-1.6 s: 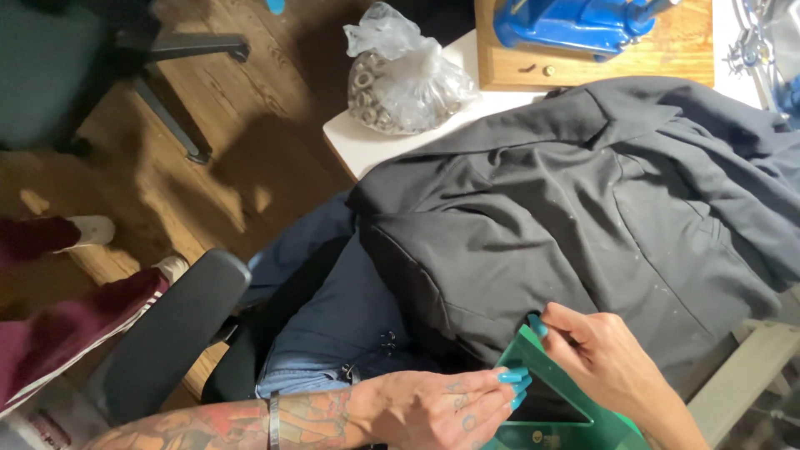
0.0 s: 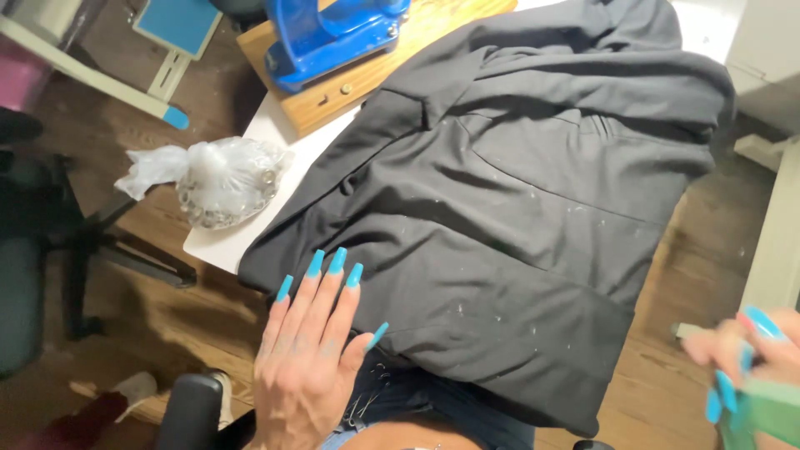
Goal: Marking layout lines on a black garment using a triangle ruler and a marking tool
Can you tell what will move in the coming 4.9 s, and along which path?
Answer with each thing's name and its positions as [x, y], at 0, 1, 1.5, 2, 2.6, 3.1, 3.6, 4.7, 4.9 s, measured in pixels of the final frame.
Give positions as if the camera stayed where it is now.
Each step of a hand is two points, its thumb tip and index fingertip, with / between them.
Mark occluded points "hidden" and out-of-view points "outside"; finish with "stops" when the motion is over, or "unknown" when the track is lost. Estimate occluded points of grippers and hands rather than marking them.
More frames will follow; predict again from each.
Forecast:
green transparent triangle ruler: [765, 415] [633, 305] [657, 423] [592, 378] [520, 328] [509, 332] stops
black jacket: [500, 219] [510, 207] [501, 192] stops
small pink marking pencil: [746, 324] [660, 209] [583, 354] [611, 387] hidden hidden hidden hidden hidden
left hand: [372, 337]/[358, 286] [398, 258]/[425, 227] [382, 304]/[420, 262] [371, 276]/[412, 264] [464, 361]/[488, 339] [463, 342]/[464, 327] [461, 336]/[464, 324] [474, 329]/[474, 323] [471, 333]/[471, 328]
right hand: [750, 325]/[734, 378] [671, 188]/[682, 217] [591, 351]/[640, 371] [633, 379]/[620, 396] [620, 285]/[635, 302] [695, 298]/[671, 311] [717, 301]/[682, 313] [717, 285]/[694, 294] [720, 290]/[695, 299]

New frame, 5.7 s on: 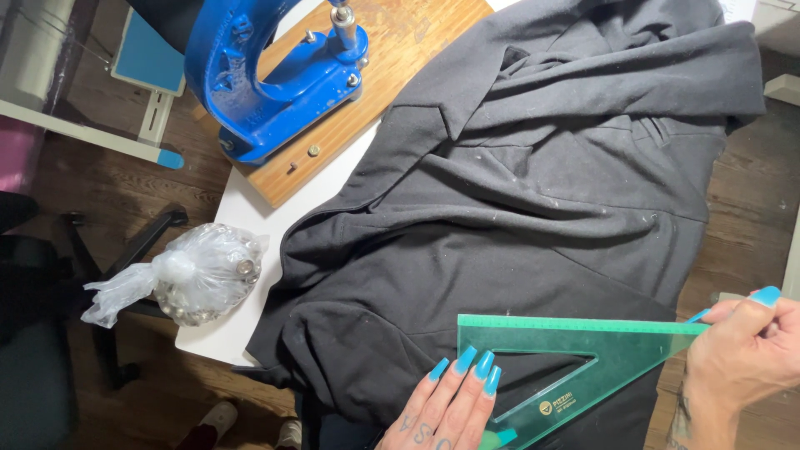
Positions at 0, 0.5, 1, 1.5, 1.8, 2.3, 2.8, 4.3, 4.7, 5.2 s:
green transparent triangle ruler: [540, 375] [543, 375] [532, 387] [486, 430] [467, 436] [464, 442] [480, 449] [498, 376] stops
left hand: [491, 393]/[491, 390] [494, 386]/[491, 390] [483, 416]/[487, 404] outside/[460, 430] outside/[449, 436] outside/[447, 445] outside/[456, 445] [472, 433]/[467, 415] [470, 425]/[472, 391] [465, 426]/[466, 406]
right hand: [767, 302]/[733, 315] [774, 302]/[737, 318] [656, 312]/[657, 317] [459, 318]/[503, 327] [455, 318]/[500, 328] [465, 323]/[496, 327] [482, 315]/[509, 347] [603, 368]/[586, 365] [598, 358]/[577, 352] [597, 356]/[576, 344]

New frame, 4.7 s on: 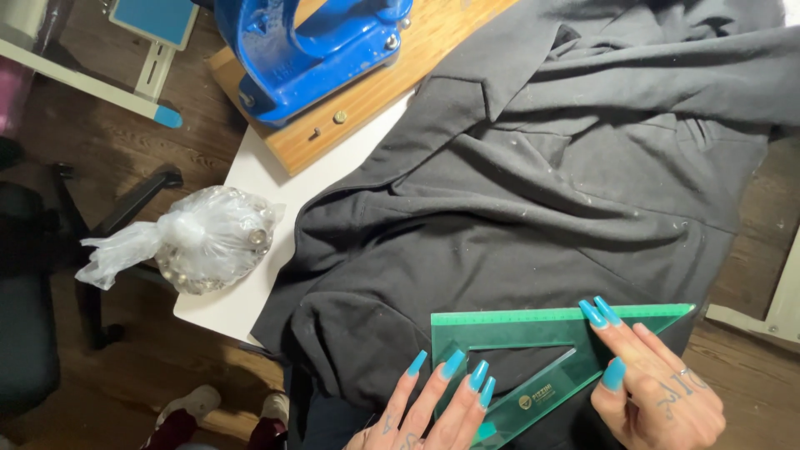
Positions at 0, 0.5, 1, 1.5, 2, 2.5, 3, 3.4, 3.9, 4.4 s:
green transparent triangle ruler: [519, 365] [516, 364] [517, 364] [516, 370] [513, 370] [518, 369] [514, 374] [462, 405] [453, 409] [452, 410]
left hand: [485, 414]/[492, 380] [480, 414]/[484, 395] [485, 410]/[483, 398] [479, 420]/[485, 389] [478, 432]/[479, 404] [483, 428]/[481, 401] [480, 434]/[482, 400] outside/[448, 425] outside/[438, 433] outside/[438, 436]
right hand: [631, 359]/[604, 350] [628, 356]/[602, 342] [624, 354]/[602, 341] [623, 360]/[599, 346] [621, 355]/[597, 320] [618, 353]/[600, 320] [645, 351]/[625, 381] [444, 313]/[464, 315] [454, 311]/[469, 310] [455, 310]/[472, 310]

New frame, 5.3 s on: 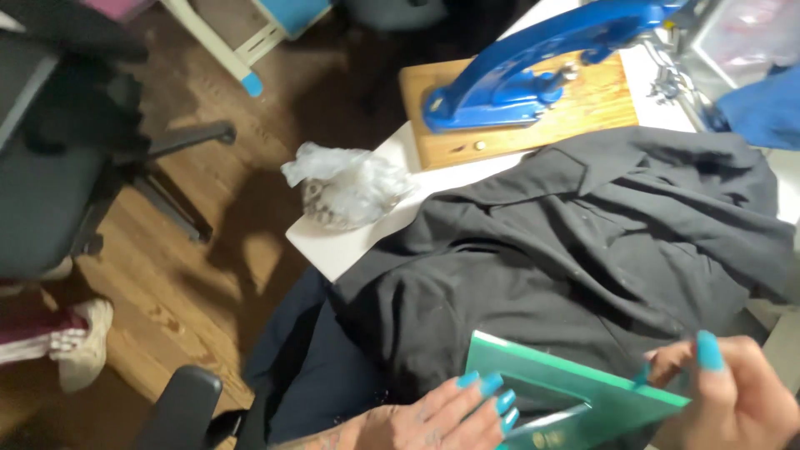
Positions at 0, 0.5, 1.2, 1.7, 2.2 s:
green transparent triangle ruler: [538, 400] [607, 444] outside outside [758, 196]
black jacket: [562, 269] [562, 269] [567, 293] [565, 289] [537, 295]
small pink marking pencil: hidden hidden [673, 376] [699, 400] [674, 177]
left hand: [493, 439]/[508, 420] [574, 446]/[595, 421] [570, 189]/[607, 189] [588, 185]/[637, 179] [441, 354]/[458, 322]

